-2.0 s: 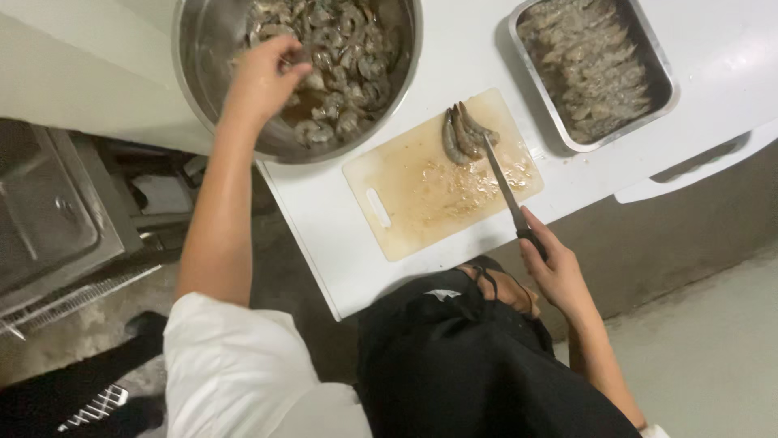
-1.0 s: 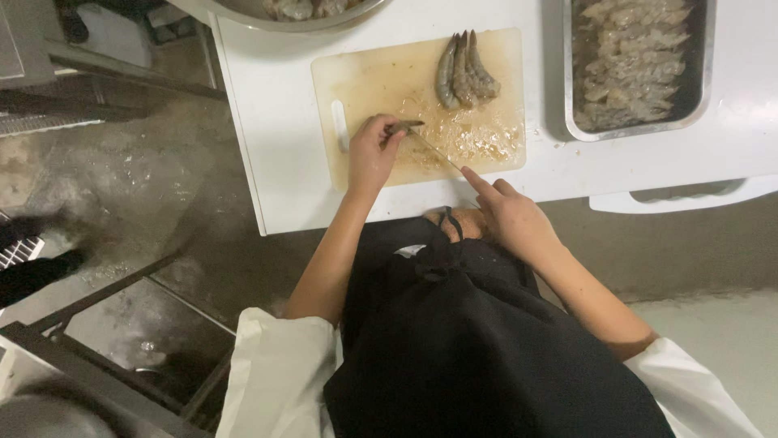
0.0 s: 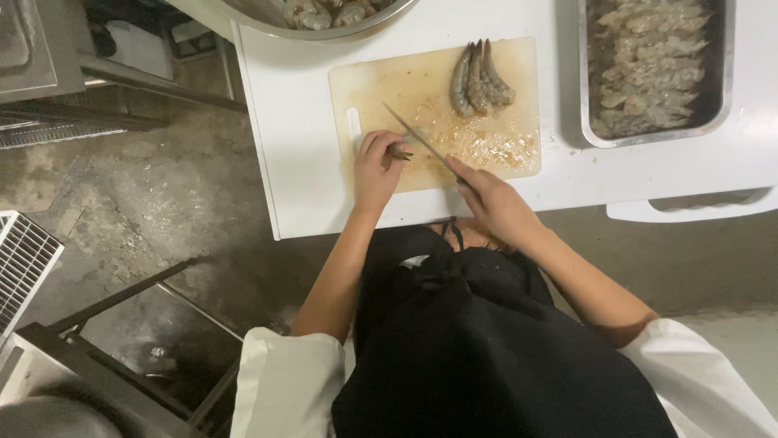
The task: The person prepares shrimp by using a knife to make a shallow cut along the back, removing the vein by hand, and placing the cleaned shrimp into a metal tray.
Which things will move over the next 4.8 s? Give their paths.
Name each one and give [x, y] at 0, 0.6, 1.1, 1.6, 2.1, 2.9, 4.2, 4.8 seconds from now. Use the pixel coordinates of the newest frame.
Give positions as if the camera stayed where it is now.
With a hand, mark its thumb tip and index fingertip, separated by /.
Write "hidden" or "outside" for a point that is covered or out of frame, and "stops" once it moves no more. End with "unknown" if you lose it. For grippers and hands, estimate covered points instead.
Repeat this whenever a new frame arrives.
black-handled kitchen knife: [438, 156] [516, 132] [563, 168] [542, 153] [468, 173] [433, 152] [438, 134] [593, 165]
raw grey shrimp: [400, 150] [441, 100] [454, 90] [454, 90] [454, 90] [454, 90] [454, 90] hidden
raw grey shrimp: hidden hidden hidden outside [410, 144] [412, 161] [416, 143] [453, 91]
left hand: [396, 156]/[400, 140] [441, 94]/[433, 76] [338, 0]/outside outside [417, 149]/[404, 140] [417, 158]/[409, 152] [417, 146]/[409, 132] outside
right hand: [461, 192]/[450, 157] [521, 165]/[522, 127] [562, 198]/[573, 160] [541, 195]/[555, 157] [488, 215]/[483, 176] [456, 187]/[446, 152] [456, 171]/[453, 129] [586, 193]/[602, 158]

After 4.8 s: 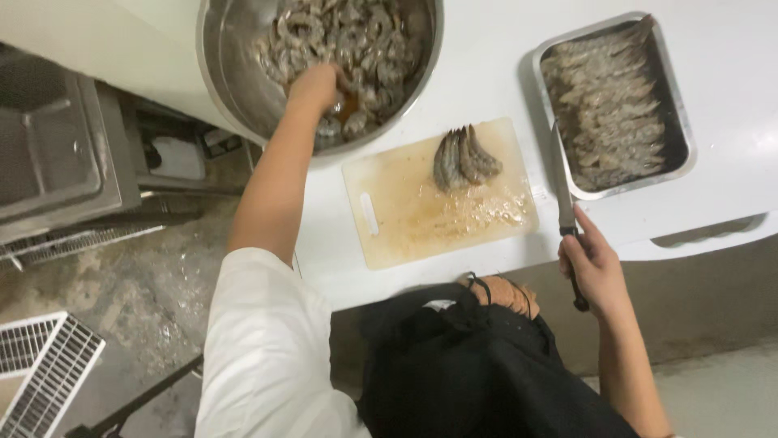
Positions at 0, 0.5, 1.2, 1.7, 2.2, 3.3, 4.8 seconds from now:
black-handled kitchen knife: [566, 217] [568, 212] [499, 214] [455, 240] [429, 215] [425, 226] [601, 201]
raw grey shrimp: hidden [323, 64] [403, 158] [406, 203] [413, 213] [408, 213] [438, 159]
left hand: [334, 89]/[342, 82] [325, 73]/[323, 57] [406, 167]/[401, 159] [411, 211]/[405, 202] [410, 220]/[409, 210] [402, 222]/[404, 214] [314, 81]/[309, 65]
right hand: [565, 243]/[574, 210] [568, 239]/[577, 205] [510, 249]/[507, 214] [483, 275]/[469, 239] [459, 247]/[443, 215] [455, 257]/[439, 224] [603, 231]/[611, 196]

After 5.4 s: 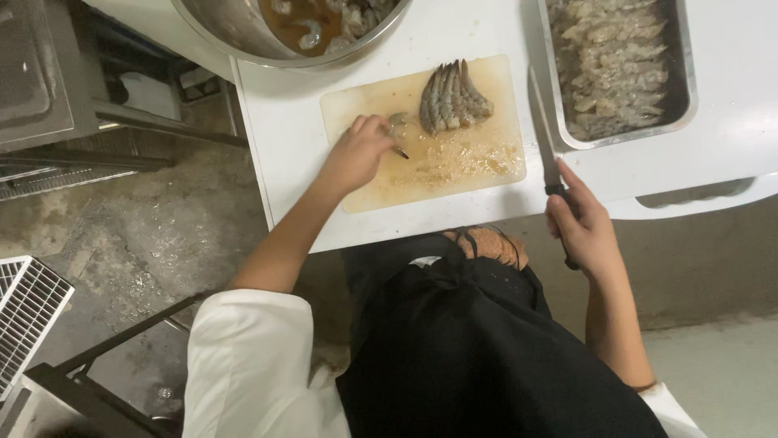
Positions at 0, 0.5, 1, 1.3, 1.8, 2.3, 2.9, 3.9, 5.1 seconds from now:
black-handled kitchen knife: [551, 170] [468, 188] [440, 189] [445, 189] [424, 174] [422, 174] [412, 168] [613, 175] [539, 163]
raw grey shrimp: [396, 130] [401, 149] [386, 163] [389, 165] [390, 167] [389, 162] [393, 151] [481, 96] [481, 96]
left hand: [378, 146]/[397, 142] [394, 150]/[402, 141] [386, 168]/[380, 152] [390, 168]/[387, 153] [389, 164]/[389, 155] [391, 161]/[389, 156] [385, 162]/[383, 152] [333, 9]/[333, 2] [363, 37]/[359, 23]
right hand: [550, 199]/[558, 161] [486, 218]/[479, 181] [466, 227]/[452, 190] [474, 229]/[459, 191] [450, 209]/[436, 173] [449, 212]/[435, 175] [438, 202]/[426, 170] [609, 200]/[625, 167] [541, 194]/[546, 153]

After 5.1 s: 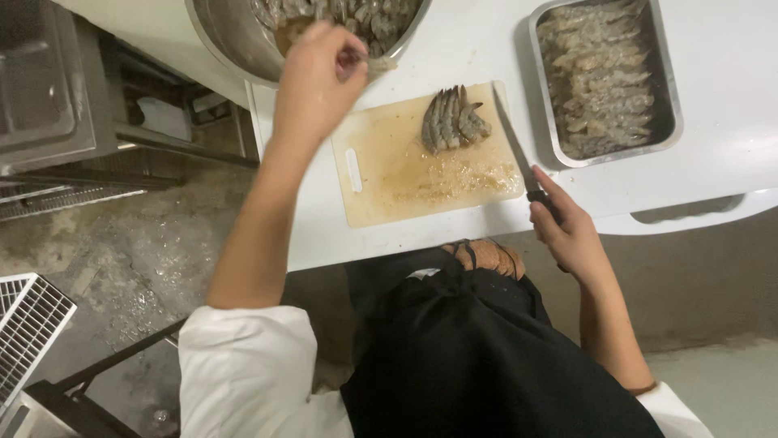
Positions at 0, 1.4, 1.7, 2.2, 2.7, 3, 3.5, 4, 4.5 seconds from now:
black-handled kitchen knife: [529, 180] [438, 171] [431, 185] [426, 188] [495, 152] [579, 178] [585, 177] [576, 168] [522, 176]
raw grey shrimp: [371, 64] [402, 172] [404, 173] [400, 170] [438, 125] [439, 116] stops
left hand: [363, 66]/[360, 53] [400, 176]/[400, 166] [399, 180]/[400, 167] [398, 174]/[394, 167] [442, 135]/[434, 117] [389, 12]/outside [343, 79]/[337, 78] [318, 64]/[325, 62] [390, 105]/[391, 94]
right hand: [532, 209]/[536, 170] [460, 207]/[449, 174] [459, 220]/[443, 184] [454, 223]/[441, 188] [503, 185]/[503, 149] [574, 203]/[585, 169] [580, 204]/[592, 173] [573, 195]/[583, 161] [529, 208]/[530, 170]

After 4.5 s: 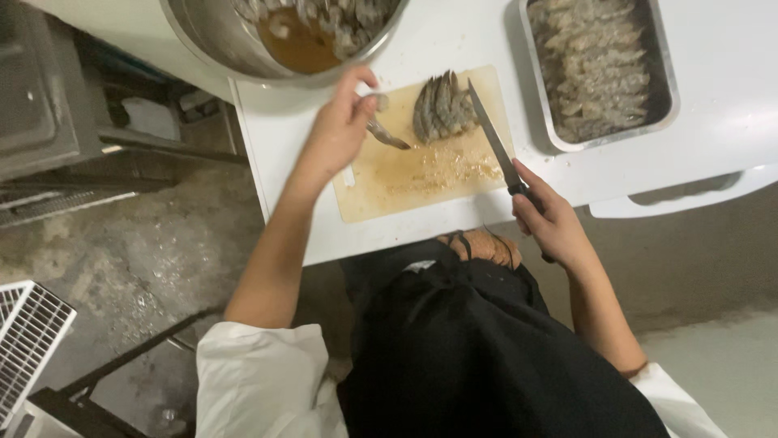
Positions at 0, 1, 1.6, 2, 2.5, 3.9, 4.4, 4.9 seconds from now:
black-handled kitchen knife: [508, 170] [454, 197] [452, 193] [428, 166] [418, 166] [503, 111] stops
raw grey shrimp: [381, 128] [399, 154] [402, 159] [402, 167] [399, 166] [401, 162] [424, 165] [428, 164]
left hand: [373, 106]/[373, 94] [403, 163]/[396, 156] [400, 166]/[397, 155] [399, 172]/[397, 161] [396, 172]/[397, 161] [390, 175]/[388, 164] [419, 174]/[415, 159] [424, 174]/[422, 162]
right hand: [516, 202]/[516, 164] [473, 228]/[462, 195] [479, 238]/[462, 196] [450, 200]/[438, 169] [437, 193]/[427, 161] [415, 165]/[411, 149] [433, 174]/[431, 156] [436, 173]/[433, 155]

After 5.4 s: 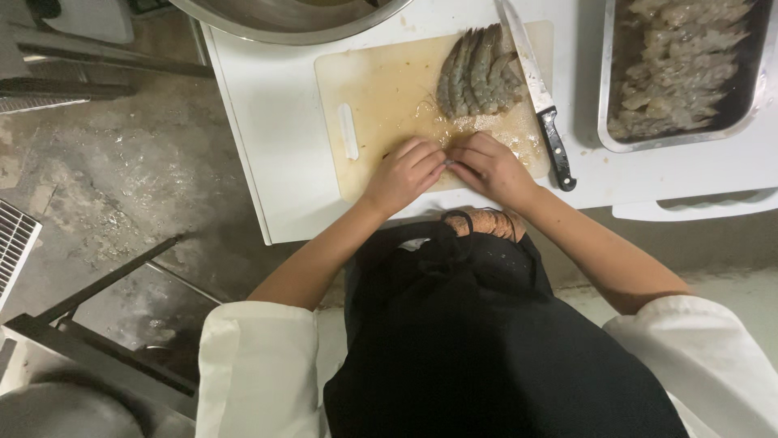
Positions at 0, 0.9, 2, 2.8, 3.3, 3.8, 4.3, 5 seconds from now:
raw grey shrimp: [445, 161] [445, 161] [425, 154] [420, 154] [417, 153] [420, 156] [431, 153] [437, 156]
left hand: [441, 168]/[440, 156] [440, 170]/[437, 151] [422, 160]/[419, 152] [416, 162]/[413, 154] [413, 162]/[409, 153] [416, 163]/[412, 151] [430, 159]/[427, 150] [441, 162]/[437, 149]
right hand: [451, 169]/[450, 156] [452, 173]/[453, 152] [430, 161]/[430, 149] [423, 164]/[424, 153] [422, 164]/[423, 153] [429, 166]/[429, 152] [439, 162]/[439, 153] [449, 166]/[449, 153]

